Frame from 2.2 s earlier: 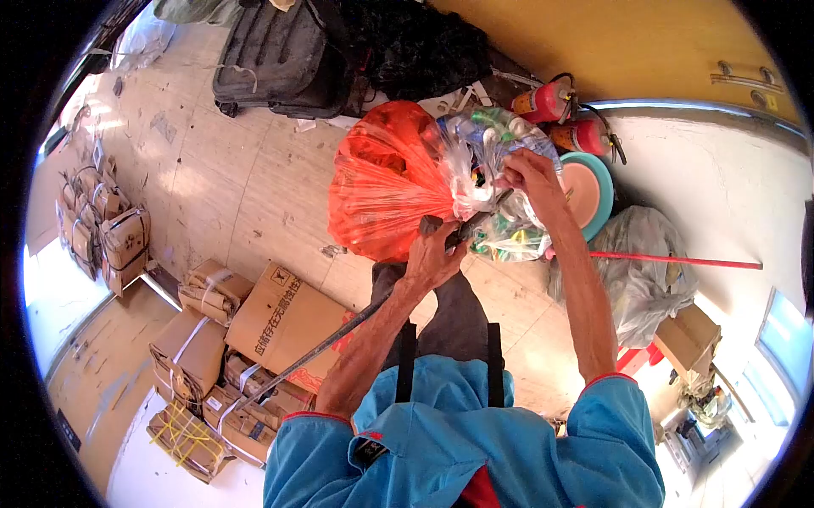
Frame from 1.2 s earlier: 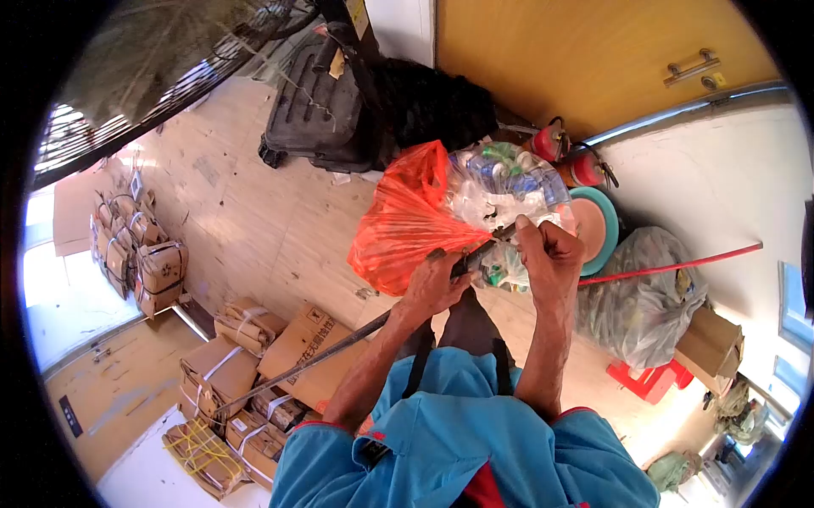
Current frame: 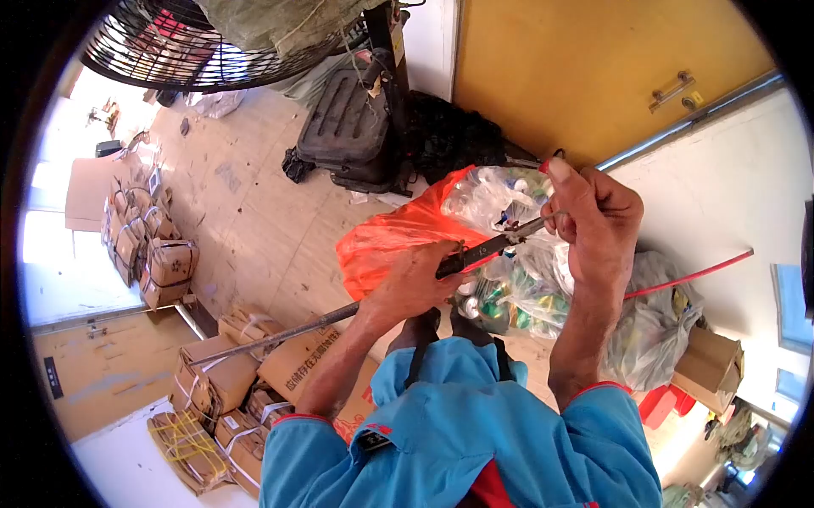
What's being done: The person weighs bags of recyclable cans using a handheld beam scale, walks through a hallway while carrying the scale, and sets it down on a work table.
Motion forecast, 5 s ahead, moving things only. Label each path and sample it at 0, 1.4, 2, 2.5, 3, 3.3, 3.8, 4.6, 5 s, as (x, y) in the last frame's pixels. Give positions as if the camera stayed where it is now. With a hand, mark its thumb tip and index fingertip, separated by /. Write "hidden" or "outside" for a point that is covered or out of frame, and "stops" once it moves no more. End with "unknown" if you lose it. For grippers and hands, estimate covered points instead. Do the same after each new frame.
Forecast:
dark handheld beam scale: (375, 302) (416, 318) (437, 330) (439, 342) (439, 340) (439, 340) (439, 338) (449, 316) (446, 313)
red plastic bag of cans: (401, 241) (415, 246) (416, 260) (412, 261) (414, 261) (414, 260) (419, 263) (446, 248) (431, 250)
clear plastic bag of cans: (515, 248) (514, 223) (508, 234) (504, 242) (503, 243) (503, 239) (504, 243) (550, 228) (540, 233)
left hand: (462, 275)/(453, 258) (443, 326)/(429, 334) (452, 336)/(439, 330) (448, 347)/(439, 338) (452, 347)/(439, 343) (449, 349)/(439, 343) (451, 346)/(438, 343) (448, 332)/(438, 333) (455, 319)/(453, 310)
right hand: (559, 166)/(571, 212) (566, 197)/(577, 234) (579, 214)/(584, 212) (474, 287)/(488, 288) (485, 279)/(482, 270) (495, 277)/(493, 265) (503, 264)/(513, 268) (512, 237)/(520, 226) (510, 220)/(488, 226)

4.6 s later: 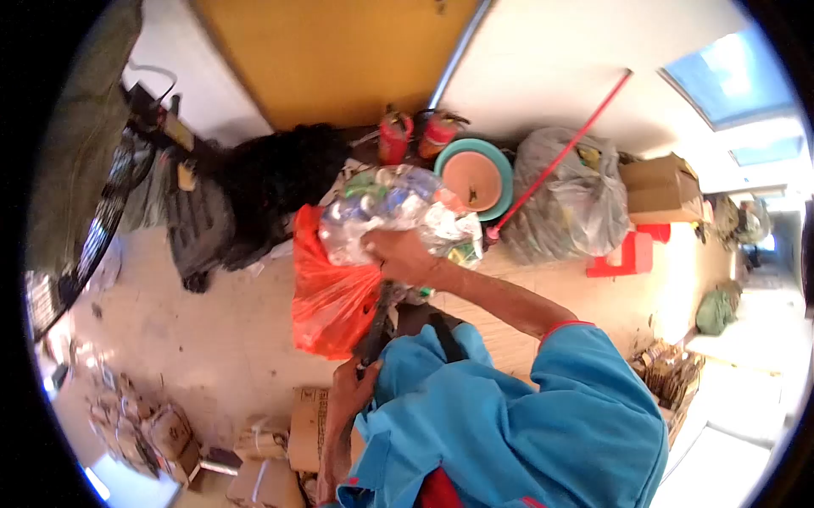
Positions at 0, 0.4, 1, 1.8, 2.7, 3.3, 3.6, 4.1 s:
dark handheld beam scale: (366, 356) (360, 357) (335, 443) (311, 494) (299, 483) (280, 498) (278, 491) (274, 496)
red plastic bag of cans: (331, 292) (316, 312) (320, 414) (321, 464) (317, 449) (310, 472) (313, 465) (314, 473)
clear plastic bag of cans: (397, 218) (387, 234) (385, 338) (370, 413) (361, 393) (337, 445) (339, 435) (336, 446)
left hand: (378, 365)/(373, 369) (376, 350)/(370, 342) (356, 422)/(348, 423) outside/(296, 505) outside outside outside outside
right hand: (370, 252)/(368, 239) (348, 250)/(338, 265) (341, 343)/(314, 355) (315, 356)/(289, 367) (307, 335)/(287, 341) (297, 316)/(279, 316) (311, 302)/(288, 300) (302, 306)/(281, 307)

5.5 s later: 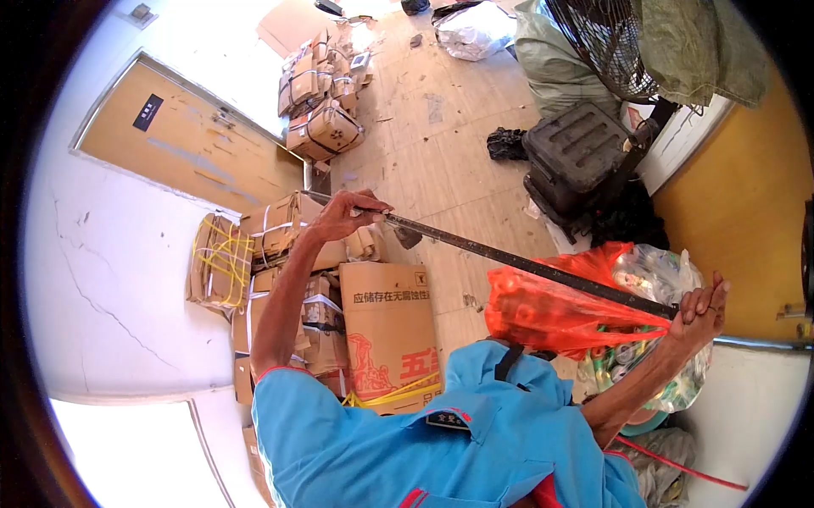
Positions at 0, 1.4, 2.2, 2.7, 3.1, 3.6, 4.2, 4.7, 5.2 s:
dark handheld beam scale: (493, 254) (488, 245) (485, 239) (486, 238) (491, 238) (491, 237) (492, 237) (497, 241) (500, 240)
left hand: (375, 221)/(390, 209) (368, 214)/(381, 199) (365, 208)/(376, 193) (368, 208)/(377, 191) (373, 210)/(384, 191) stops

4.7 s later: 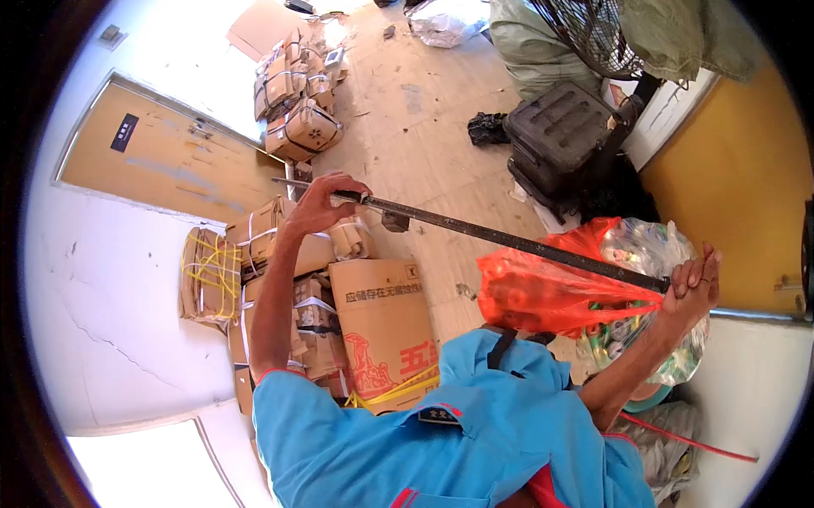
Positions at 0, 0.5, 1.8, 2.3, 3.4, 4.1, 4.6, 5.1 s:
dark handheld beam scale: (481, 232) (484, 231) (471, 233) (471, 235) (531, 265) (538, 311) (538, 352) (544, 373)
clear plastic bag of cans: (642, 300) (645, 301) (643, 299) (641, 300) (633, 291) (630, 312) stops
left hand: (354, 210)/(367, 194) (356, 209)/(368, 190) (320, 242)/(327, 213) (319, 238)/(322, 206) (426, 245)/(425, 237) (449, 296)/(446, 288) (439, 349)/(434, 343) (450, 381)/(441, 373)
right hand: (718, 257)/(707, 242) (719, 256)/(706, 239) (717, 256)/(704, 241) (717, 256)/(703, 241) (672, 266)/(659, 265) (657, 315)/(647, 313) (646, 340)/(636, 337) (644, 347)/(634, 347)

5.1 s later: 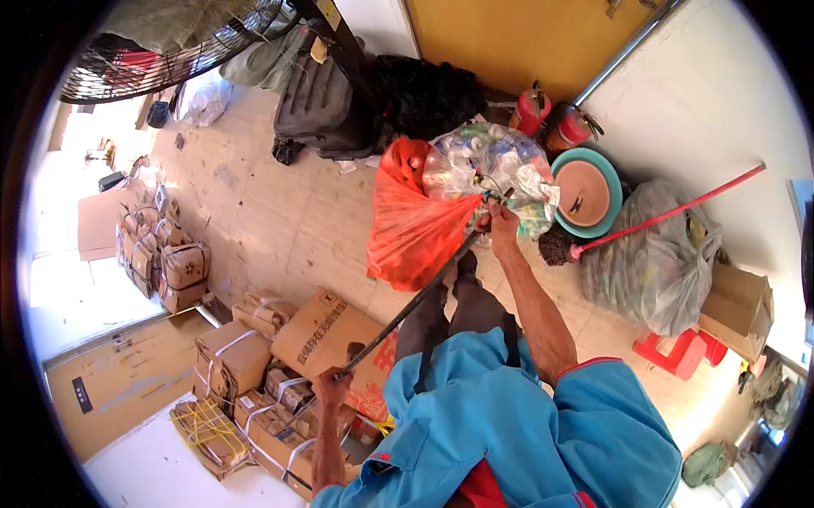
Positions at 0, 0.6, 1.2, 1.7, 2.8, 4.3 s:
dark handheld beam scale: (410, 309) (415, 303) (409, 287) (424, 265) (413, 285) (590, 336)
red plastic bag of cans: (413, 218) (410, 241) stops
left hand: (351, 374)/(343, 373) (356, 377)/(351, 375) (348, 363)/(341, 362) (348, 362)/(342, 364) (343, 362)/(336, 367) (477, 374)/(470, 372)
right hand: (494, 201)/(485, 209) (485, 226)/(485, 232) (483, 204)/(481, 204) (475, 193)/(470, 201) (470, 222)/(463, 235) (655, 329)/(653, 326)

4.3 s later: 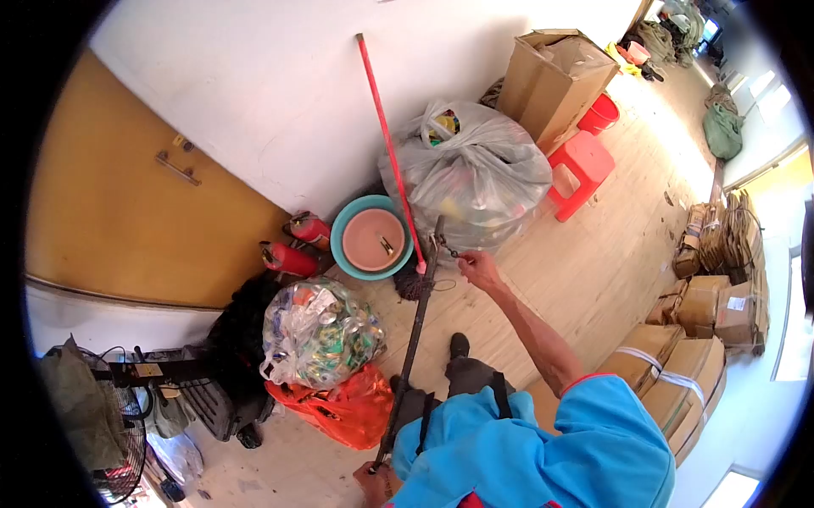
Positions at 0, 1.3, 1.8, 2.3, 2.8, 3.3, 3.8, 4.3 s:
dark handheld beam scale: (410, 356) (432, 199) (435, 218) (423, 234) (427, 241) (436, 245) (443, 247) (446, 233)
left hand: (385, 464)/(383, 466) (452, 306)/(449, 314) (470, 312)/(470, 322) (454, 326)/(454, 338) (458, 326)/(456, 340) (462, 333)/(459, 343) (466, 343)/(464, 353) (465, 331)/(461, 340)
right hand: (458, 260)/(460, 257) (439, 114)/(438, 116) (424, 133)/(426, 135) (416, 149)/(415, 150) (420, 156)/(419, 156) (428, 153)/(431, 154) (442, 159)/(443, 153) (451, 140)/(447, 137)

